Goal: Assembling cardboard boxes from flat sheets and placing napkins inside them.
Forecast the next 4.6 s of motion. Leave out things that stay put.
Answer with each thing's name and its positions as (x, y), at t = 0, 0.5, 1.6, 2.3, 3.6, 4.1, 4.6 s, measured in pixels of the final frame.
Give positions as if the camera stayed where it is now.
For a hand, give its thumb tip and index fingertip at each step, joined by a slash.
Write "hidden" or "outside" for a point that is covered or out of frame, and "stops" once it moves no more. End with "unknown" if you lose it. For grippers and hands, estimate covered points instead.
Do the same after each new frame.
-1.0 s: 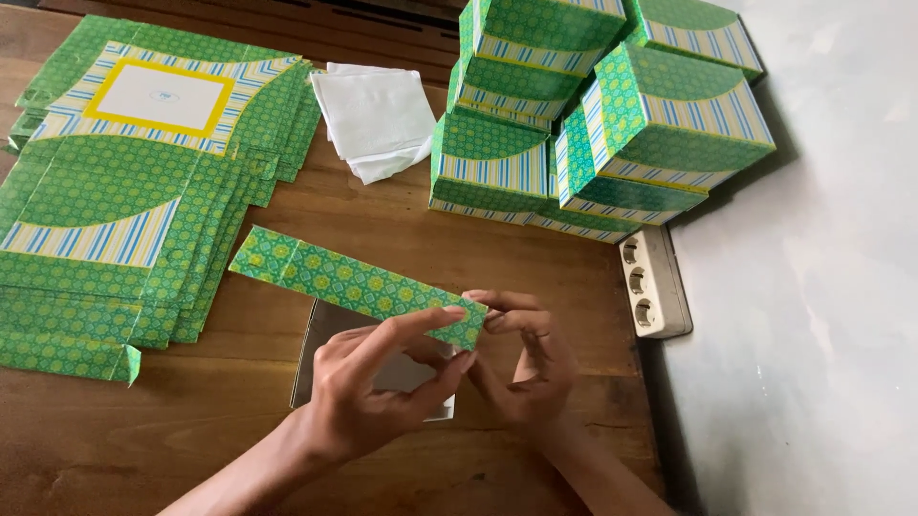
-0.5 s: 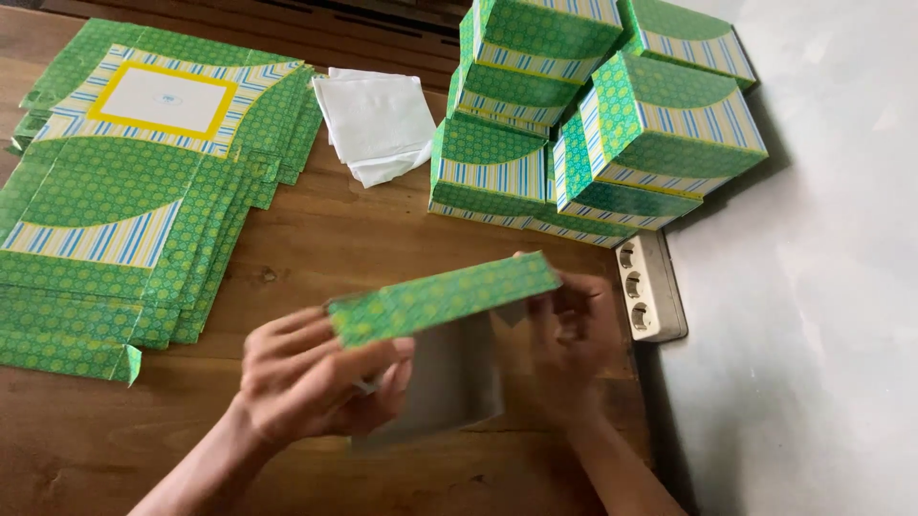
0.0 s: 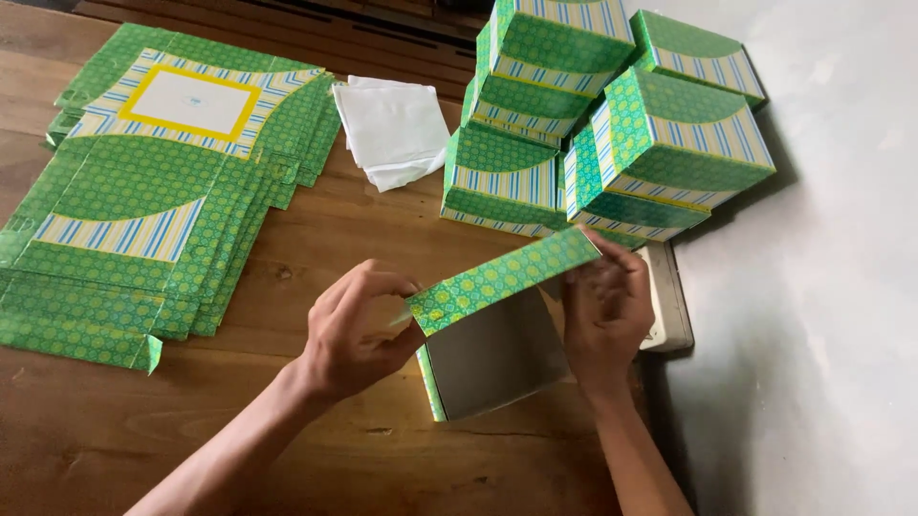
green patterned cardboard box with hinged lid: (495, 327) (505, 301) (500, 290) (505, 295) (496, 306) (464, 328) (461, 323)
left hand: (421, 302)/(414, 293) (460, 352)/(451, 341) (456, 330)/(443, 330) (466, 342)/(456, 340) (426, 284)/(422, 292) (405, 261)/(391, 233) (427, 286)/(416, 242)
right hand: (577, 267)/(604, 248) (498, 375)/(491, 356) (497, 343)/(503, 340) (489, 349)/(503, 350) (528, 351)/(510, 344) (547, 303)/(537, 277) (562, 273)/(552, 237)

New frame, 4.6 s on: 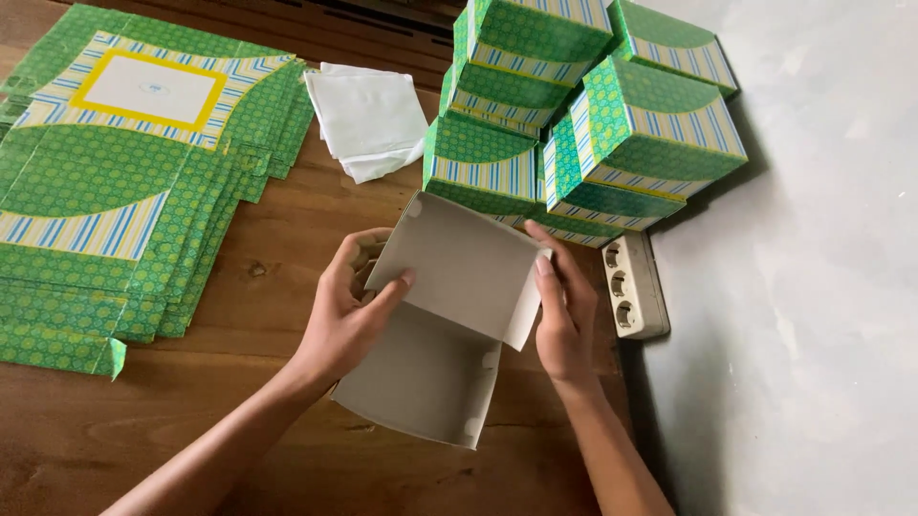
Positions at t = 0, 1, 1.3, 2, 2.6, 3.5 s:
green patterned cardboard box with hinged lid: (442, 318) (460, 326) (527, 315) (612, 307) stops
left hand: (406, 281)/(395, 236) (427, 301)/(408, 241) (495, 288)/(476, 233) (483, 246)/(467, 216) (331, 229)/(336, 225) (309, 209)/(316, 204)
right hand: (542, 266)/(532, 230) (533, 274)/(537, 246) (580, 269)/(582, 245) (572, 277)/(559, 255) (452, 307)/(456, 281) (540, 368)/(542, 334)

